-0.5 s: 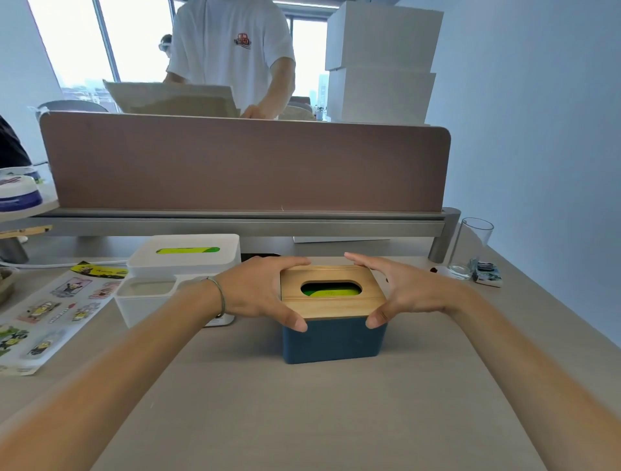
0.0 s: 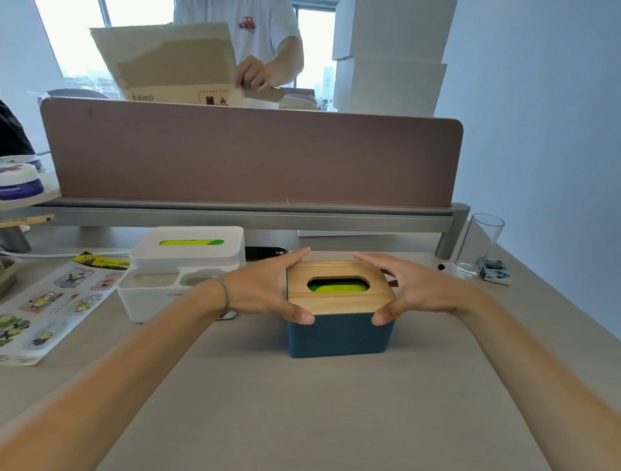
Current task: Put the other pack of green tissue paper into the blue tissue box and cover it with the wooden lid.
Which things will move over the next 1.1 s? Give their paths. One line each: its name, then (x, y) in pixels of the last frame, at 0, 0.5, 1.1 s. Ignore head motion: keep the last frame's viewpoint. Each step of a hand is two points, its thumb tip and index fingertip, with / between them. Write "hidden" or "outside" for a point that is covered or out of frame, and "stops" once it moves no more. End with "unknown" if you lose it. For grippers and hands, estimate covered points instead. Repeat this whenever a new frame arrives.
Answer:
blue tissue box with wooden lid: (341, 310) (339, 309) (321, 283)
left hand: (309, 321)/(307, 249) (316, 316)/(308, 259) (304, 289)/(291, 249)
right hand: (373, 323)/(353, 255) (358, 316)/(356, 260) (338, 300)/(349, 254)

